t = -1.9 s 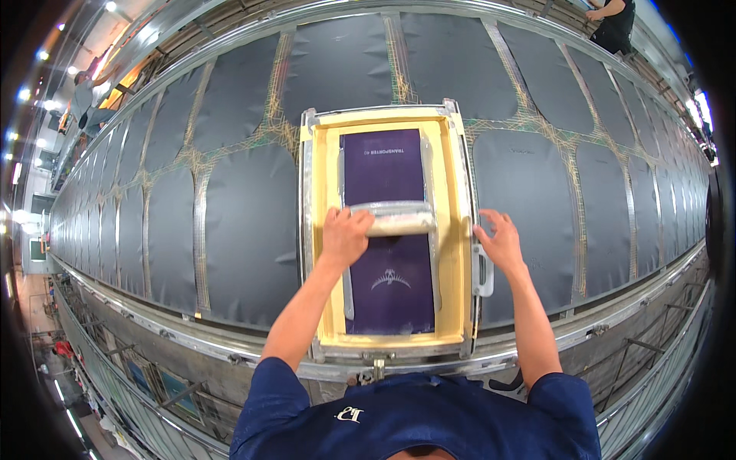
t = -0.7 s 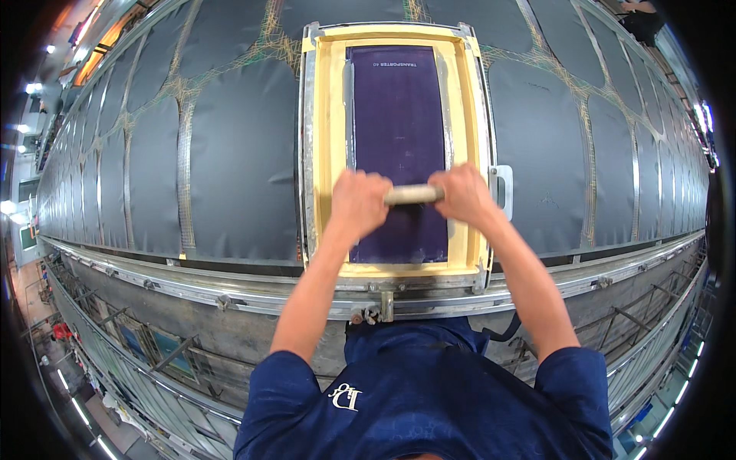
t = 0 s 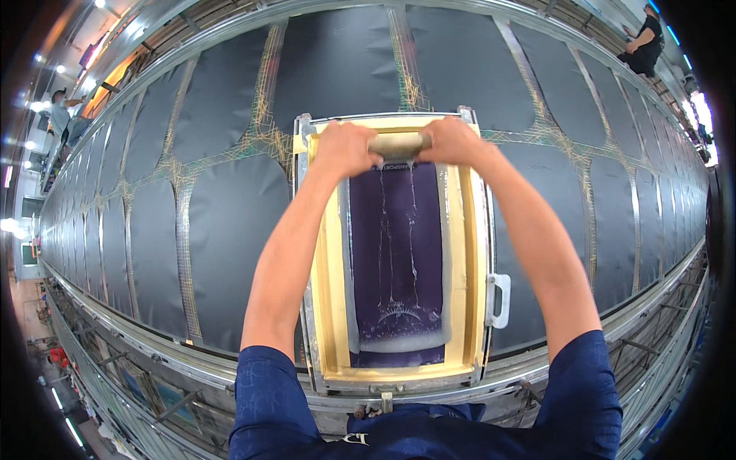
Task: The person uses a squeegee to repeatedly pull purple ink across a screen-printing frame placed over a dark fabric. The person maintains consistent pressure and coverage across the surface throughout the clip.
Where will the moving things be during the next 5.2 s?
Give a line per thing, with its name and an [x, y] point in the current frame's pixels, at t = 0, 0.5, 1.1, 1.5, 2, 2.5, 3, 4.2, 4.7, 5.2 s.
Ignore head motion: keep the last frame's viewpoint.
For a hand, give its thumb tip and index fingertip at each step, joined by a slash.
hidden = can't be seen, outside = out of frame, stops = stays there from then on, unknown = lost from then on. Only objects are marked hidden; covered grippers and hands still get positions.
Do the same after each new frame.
wooden-handled squeegee: [398, 146] [395, 136] [404, 343] [411, 341] [321, 344] [264, 363] [243, 230] [255, 338] [236, 208] [240, 156]
yellow screen-printing frame with purple mesh: [394, 247] [394, 247] [394, 247] [399, 239] [323, 238] [260, 247] [252, 255] stops
left hand: [378, 159]/[367, 143] [377, 153]/[369, 137] [379, 346]/[381, 342] [381, 348]/[383, 340] [296, 349]/[298, 340] [246, 367]/[246, 360] [220, 240]/[223, 230] [237, 338]/[236, 333] [221, 220]/[214, 212] [226, 169]/[221, 160]
right hand: [421, 157]/[427, 146] [415, 149]/[420, 136] [424, 349]/[429, 326] [498, 252]/[503, 250] [427, 256]/[429, 259] [339, 263]/[344, 266] [321, 257]/[329, 250] [278, 343]/[274, 335] [258, 217]/[262, 204] [258, 164]/[265, 151]

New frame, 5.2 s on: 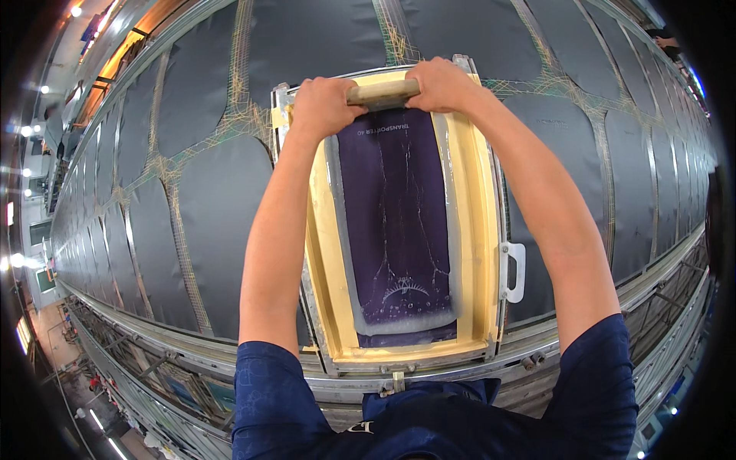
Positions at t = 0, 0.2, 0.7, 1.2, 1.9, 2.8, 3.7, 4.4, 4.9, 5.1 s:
wooden-handled squeegee: [383, 93] [391, 146] [413, 319] [411, 324] [262, 326] [227, 183] [232, 200] [239, 235] [223, 129] [228, 142]
yellow screen-printing frame with purple mesh: [393, 216] [393, 216] [393, 216] [399, 203] [256, 216] [258, 234] stops
left hand: [364, 110]/[352, 98] [370, 163]/[358, 152] [384, 326]/[385, 322] [381, 330]/[386, 324] [247, 333]/[245, 327] [208, 198]/[210, 191] [218, 215]/[211, 210] [222, 246]/[216, 239] [212, 146]/[206, 139] [213, 159]/[205, 154]
right hand: [411, 104]/[415, 91] [419, 158]/[422, 143] [430, 328]/[438, 309] [513, 216]/[515, 218] [334, 237]/[344, 239] [299, 225]/[307, 202] [252, 205]/[255, 195] [261, 242]/[262, 229] [242, 138]/[250, 122] [248, 149]/[254, 135]

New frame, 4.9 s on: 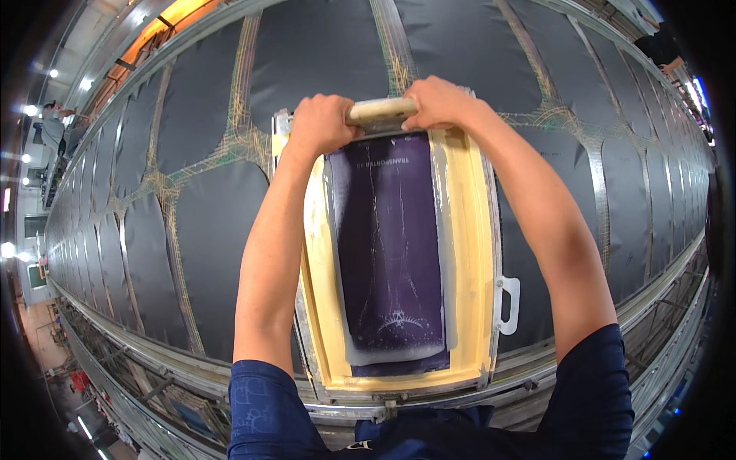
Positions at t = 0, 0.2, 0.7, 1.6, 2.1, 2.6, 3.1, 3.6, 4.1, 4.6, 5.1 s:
wooden-handled squeegee: [381, 114] [388, 131] [407, 328] [375, 362] [256, 371] [238, 286] [219, 158] [232, 240] [252, 323] [223, 147] [229, 225]
yellow screen-printing frame with purple mesh: [389, 244] [389, 244] [389, 244] [368, 239] [248, 256] stops
left hand: [360, 132]/[349, 122] [362, 149]/[350, 140] [377, 333]/[376, 329] [345, 366]/[347, 360] [238, 372]/[237, 367] [217, 290]/[221, 284] [208, 176]/[204, 164] [218, 250]/[215, 243] [232, 322]/[228, 318] [210, 167]/[205, 155] [216, 236]/[210, 229]
right hand: [409, 131]/[414, 115] [413, 145]/[418, 131] [436, 328]/[435, 316] [494, 254]/[497, 257] [324, 271]/[334, 272] [324, 283]/[336, 277] [233, 168]/[240, 150] [253, 249]/[253, 237] [275, 329]/[272, 319] [242, 157]/[246, 140] [248, 233]/[249, 220]

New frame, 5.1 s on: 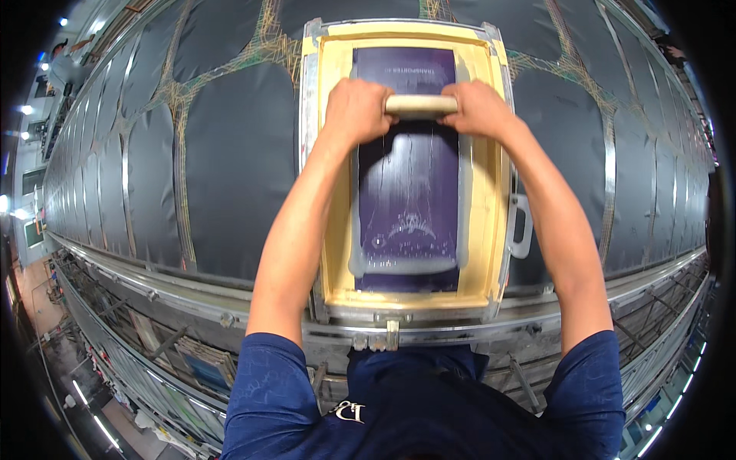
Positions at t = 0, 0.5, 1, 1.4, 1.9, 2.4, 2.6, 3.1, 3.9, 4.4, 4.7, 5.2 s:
wooden-handled squeegee: [420, 107] [417, 263] [414, 264] [270, 258] [255, 278] [251, 103] [244, 73] [258, 91] [253, 105] [256, 65] [255, 173] [269, 256]
yellow screen-printing frame with purple mesh: [407, 167] [407, 167] [424, 149] [279, 146] [275, 159] [268, 167] [268, 167] [268, 167] [268, 167] [268, 167] [268, 167] [274, 165]
left hand: [393, 117]/[385, 108] [383, 270]/[392, 260] [379, 269]/[385, 258] [253, 268]/[253, 258] [239, 287]/[242, 276] [229, 119]/[233, 109] [234, 88]/[233, 74] [239, 106]/[237, 96] [231, 119]/[230, 109] [240, 83]/[237, 70] [236, 180]/[234, 174] [247, 260]/[247, 249]
right hand: [446, 121]/[447, 107] [458, 249]/[468, 218] [535, 171]/[536, 175] [375, 169]/[382, 169] [352, 168]/[363, 169] [305, 120]/[314, 99] [260, 79]/[265, 55] [276, 98]/[281, 86] [275, 112]/[278, 100] [273, 76]/[280, 62] [277, 180]/[279, 169] [340, 180]/[357, 170]

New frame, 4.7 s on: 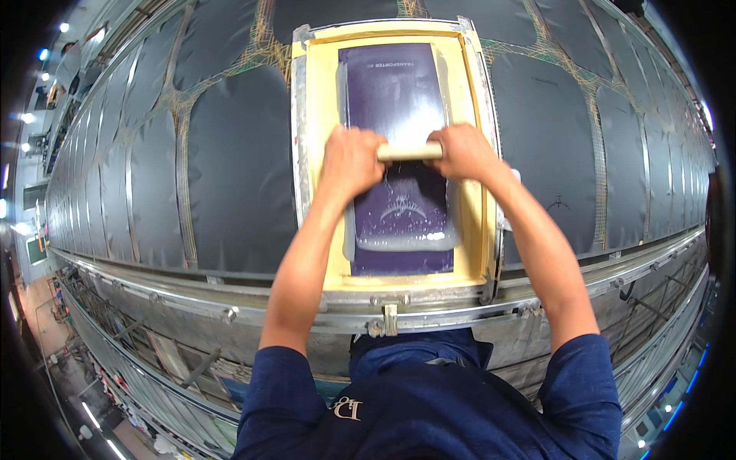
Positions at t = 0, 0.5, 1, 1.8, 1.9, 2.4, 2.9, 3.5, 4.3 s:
wooden-handled squeegee: [408, 153] [418, 246] [390, 255] [255, 279] [252, 266] [240, 96] [243, 94] [254, 245] [242, 73]
yellow screen-printing frame with purple mesh: [396, 154] [405, 151] [381, 140] [257, 165] [258, 167] [252, 168] stops
left hand: [382, 160]/[382, 153] [383, 256]/[390, 242] [355, 264]/[361, 250] [240, 286]/[239, 276] [235, 272]/[236, 261] [222, 108]/[222, 99] [228, 108]/[226, 102] [236, 248]/[234, 239] [229, 90]/[226, 81]
right hand: [432, 163]/[434, 151] [501, 164]/[511, 156] [507, 148]/[506, 160] [340, 158]/[347, 162] [338, 163]/[346, 167] [256, 95]/[267, 67] [263, 97]/[268, 87] [277, 245]/[274, 234] [261, 79]/[266, 68]

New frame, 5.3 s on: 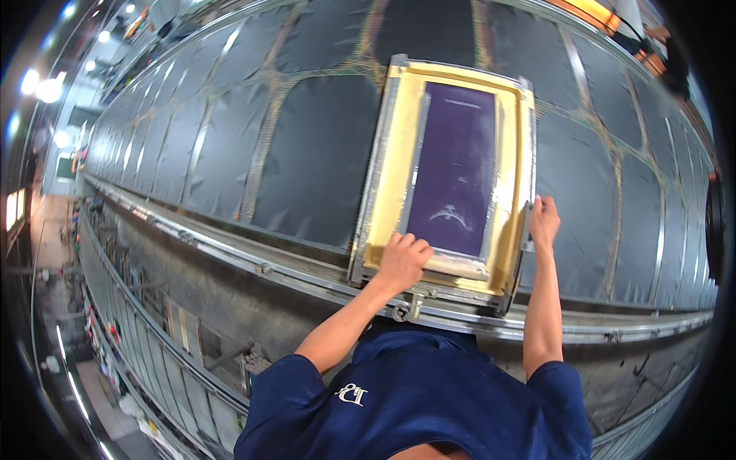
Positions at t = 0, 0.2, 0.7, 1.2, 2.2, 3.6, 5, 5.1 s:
wooden-handled squeegee: [446, 263] [445, 266] [325, 234] [320, 254] [362, 75] [365, 67] [314, 227] [308, 224]
yellow screen-printing frame with purple mesh: [452, 178] [453, 176] [351, 148] [344, 153] [346, 147] [346, 147] [338, 151] [331, 148]
left hand: [417, 265]/[427, 254] [412, 267]/[425, 254] [300, 237]/[309, 225] [292, 256]/[303, 243] [349, 83]/[345, 76] [351, 76]/[350, 69] [289, 228]/[295, 217] [285, 227]/[291, 214]
right hand: [539, 197]/[540, 204] [546, 191]/[547, 199] [433, 169]/[436, 174] [422, 171]/[425, 177] [376, 82]/[386, 75] [380, 78]/[388, 73] [425, 159]/[429, 165] [419, 157]/[423, 163]

